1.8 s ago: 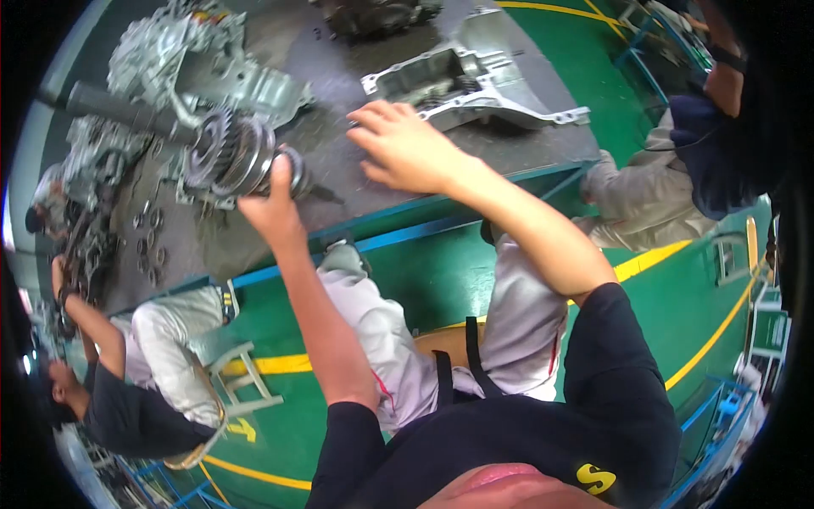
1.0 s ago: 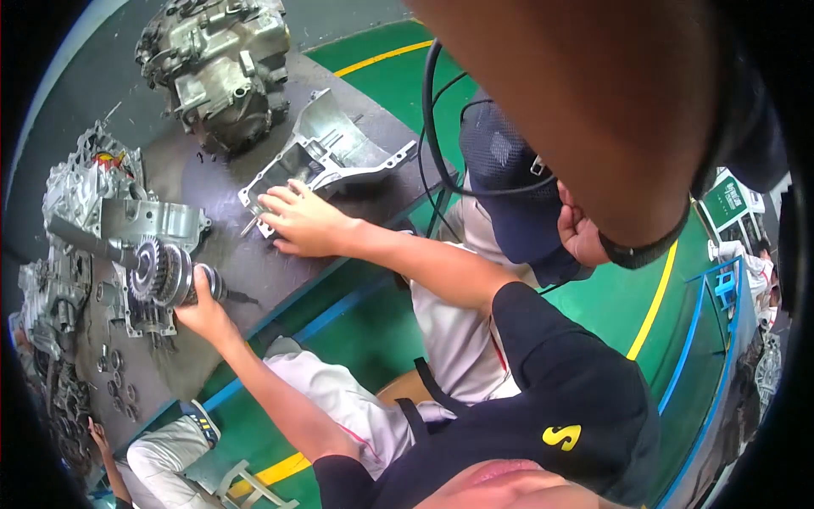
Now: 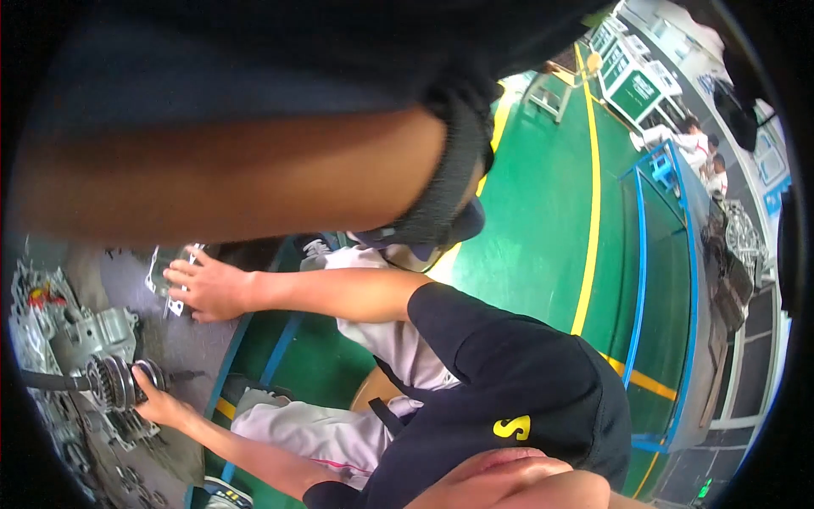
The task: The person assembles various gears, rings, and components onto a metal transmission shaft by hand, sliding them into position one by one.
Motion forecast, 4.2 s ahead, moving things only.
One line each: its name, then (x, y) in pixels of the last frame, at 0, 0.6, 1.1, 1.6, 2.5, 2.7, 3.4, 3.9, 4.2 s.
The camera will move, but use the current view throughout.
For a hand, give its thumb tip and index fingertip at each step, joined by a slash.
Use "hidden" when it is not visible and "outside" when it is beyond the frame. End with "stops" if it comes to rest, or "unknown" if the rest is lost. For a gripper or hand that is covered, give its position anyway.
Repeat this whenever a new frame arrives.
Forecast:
splined transmission shaft with gear stack: (114, 382) hidden hidden (120, 381) (126, 401) (130, 381) (131, 392) stops
large toothed steel gear: (99, 382) hidden hidden hidden hidden (111, 384) (113, 398) stops
left hand: (130, 367)/(121, 369) (589, 102)/(627, 112) (524, 18)/(562, 18) (151, 329)/(135, 327) (146, 377)/(144, 373) (139, 367)/(127, 372) (147, 377)/(133, 381) (144, 370)/(130, 373) (140, 376)/(129, 379)
right hand: (195, 317)/(173, 290) (192, 284)/(182, 260) (182, 287)/(167, 261) (195, 306)/(175, 284) (185, 307)/(180, 292) (192, 344)/(174, 327) (201, 365)/(185, 352) (202, 357)/(185, 342) (204, 354)/(186, 337)

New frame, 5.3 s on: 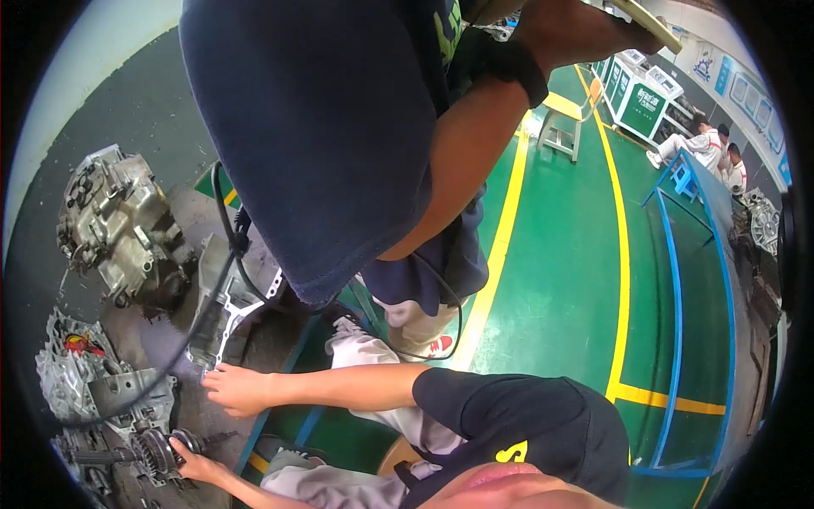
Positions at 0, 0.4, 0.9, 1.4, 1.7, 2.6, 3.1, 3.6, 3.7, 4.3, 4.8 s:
splined transmission shaft with gear stack: (158, 454) (163, 426) (168, 411) (175, 420) (175, 423) (171, 439) (170, 444) (171, 439) (172, 437) stops
large toothed steel gear: (145, 454) (148, 424) (153, 407) (159, 415) (157, 418) (153, 441) (154, 446) (153, 440) (154, 438) stops
left hand: (166, 438)/(160, 439) (178, 417)/(167, 421) (185, 405)/(172, 408) (189, 410)/(177, 412) (189, 413)/(178, 415) (183, 427)/(174, 429) (181, 433)/(171, 434) (184, 428)/(173, 429) stops
right hand: (229, 411)/(218, 398) (232, 397)/(216, 382) (232, 376)/(217, 361) (230, 378)/(215, 358) (234, 364)/(218, 344) (232, 393)/(212, 372) (234, 395)/(215, 375) (235, 392)/(217, 372) (236, 391)/(219, 371) stops

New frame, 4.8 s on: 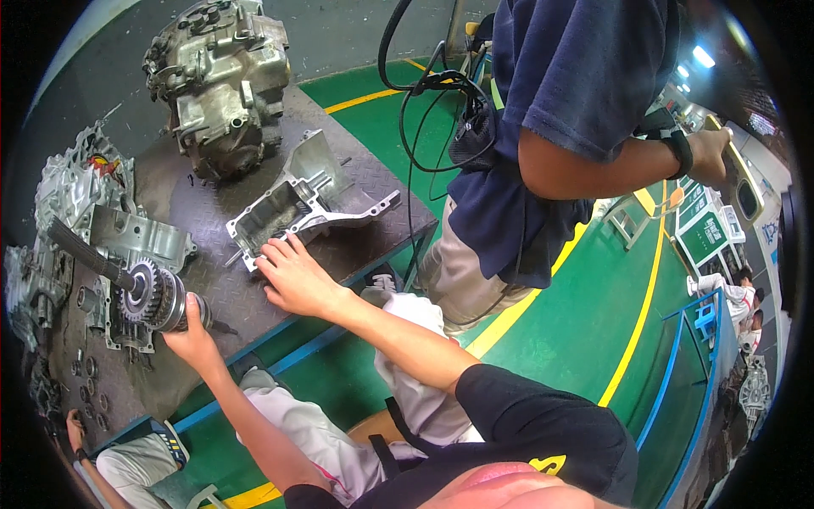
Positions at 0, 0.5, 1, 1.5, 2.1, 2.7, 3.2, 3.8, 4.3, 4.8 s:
splined transmission shaft with gear stack: (163, 298) (166, 294) (184, 273) (189, 260) (196, 263) (192, 266) (176, 286) (175, 289) (181, 287) (171, 302)
large toothed steel gear: (142, 289) (145, 284) (170, 250) (179, 236) (190, 237) (180, 241) (158, 268) (156, 270) (162, 274) (145, 282)
left hand: (186, 295)/(172, 292) (194, 289)/(176, 287) (211, 281)/(178, 282) (219, 277)/(180, 274) (224, 281)/(185, 273) (217, 277)/(184, 281) (200, 288)/(176, 287) (199, 290)/(173, 289) (203, 295)/(186, 291) (198, 296)/(182, 292)
right hand: (269, 290)/(259, 261) (274, 285)/(266, 253) (282, 274)/(267, 249) (249, 245)/(240, 219) (247, 275)/(235, 251) (233, 293)/(217, 274) (223, 308)/(207, 276) (226, 315)/(208, 283) (227, 328)/(209, 300) (216, 334)/(202, 299)

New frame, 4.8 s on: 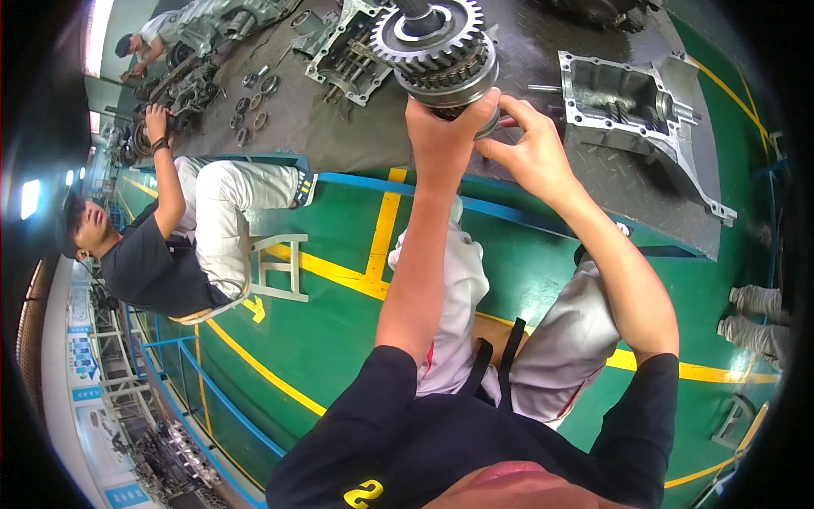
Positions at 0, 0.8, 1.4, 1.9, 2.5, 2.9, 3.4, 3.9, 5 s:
splined transmission shaft with gear stack: (445, 74) (439, 76) (487, 79) (507, 79) (499, 66) (462, 57) (472, 58) (486, 58) (469, 61)
large toothed steel gear: (427, 31) (421, 38) (485, 33) (510, 38) (491, 25) (460, 15) (470, 21) (493, 16) (473, 21)
round steel bearing: hidden hidden hidden hidden hidden hidden hidden (227, 222) (247, 205)
left hand: (495, 94)/(473, 75) (488, 98)/(460, 69) (525, 109)/(477, 66) (529, 109)/(483, 67) (528, 100)/(464, 53) (506, 89)/(451, 50) (515, 90)/(443, 52) (524, 95)/(458, 49) (508, 91)/(432, 51)
right hand: (473, 144)/(482, 97) (475, 144)/(482, 93) (491, 143)/(502, 94) (497, 137)/(505, 95) (506, 131)/(508, 98) (431, 134)/(428, 34) (359, 167)/(326, 104) (317, 193)/(288, 146) (247, 221)/(261, 192)

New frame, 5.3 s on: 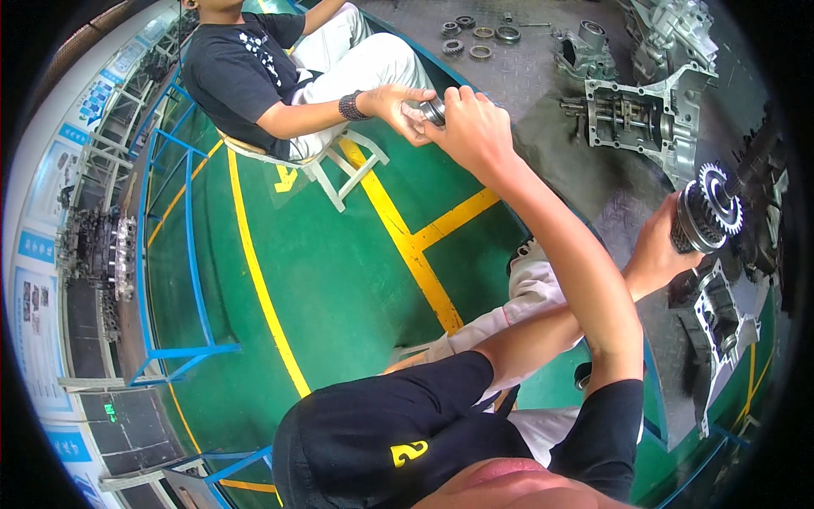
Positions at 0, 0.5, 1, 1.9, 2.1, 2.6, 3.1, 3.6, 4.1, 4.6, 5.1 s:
splined transmission shaft with gear stack: (703, 216) (703, 216) (692, 216) (695, 229) (697, 230) (695, 229) (699, 240) (698, 230) (699, 237) (708, 249) (723, 246)
large toothed steel gear: (720, 199) (719, 200) (705, 194) (712, 207) (713, 209) (712, 217) (720, 233) (712, 213) (721, 230) (731, 242) (743, 243)
round steel bearing: (434, 111) (435, 114) (445, 113) hidden hidden (736, 221) (744, 241) (726, 211) (747, 244) (752, 254) (760, 251)
left hand: (698, 254)/(692, 190) (698, 251)/(692, 193) (698, 250)/(692, 207) (702, 264)/(699, 217) (701, 263)/(698, 215) (698, 265)/(697, 213) (698, 274)/(703, 225) (697, 268)/(699, 218) (699, 273)/(703, 222) (705, 280)/(711, 232) (715, 283)/(716, 235)
right hand: (424, 122)/(454, 107) (434, 135)/(441, 102) (431, 141)/(449, 99) unknown

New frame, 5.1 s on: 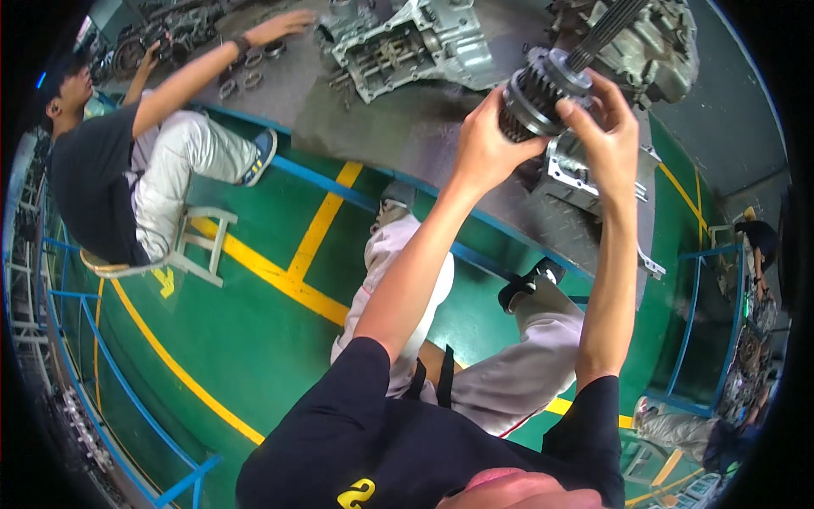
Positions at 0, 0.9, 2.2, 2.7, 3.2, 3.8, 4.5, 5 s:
splined transmission shaft with gear stack: (534, 102) (531, 93) (521, 105) (513, 108) (518, 97) (532, 82) (544, 100) (522, 103)
large toothed steel gear: (555, 83) (546, 68) (556, 46) (547, 53) (543, 37) (577, 22) (561, 76) (532, 74)
round steel bearing: (568, 70) (558, 56) (567, 37) (553, 42) (557, 23) (566, 42) (575, 65) (546, 63)
left hand: (548, 139)/(521, 97) (543, 130)/(515, 87) (533, 141)/(508, 93) (528, 143)/(506, 97) (529, 136)/(501, 91) (536, 128)/(505, 77) (542, 144)/(516, 84) (532, 142)/(506, 85)
right hand: (559, 106)/(577, 73) (567, 73)/(581, 46) (542, 59)/(570, 25) (535, 73)/(557, 29) (557, 41)/(574, 29) (596, 10)/(581, 4) (566, 87)/(576, 55) (512, 82)/(537, 46)

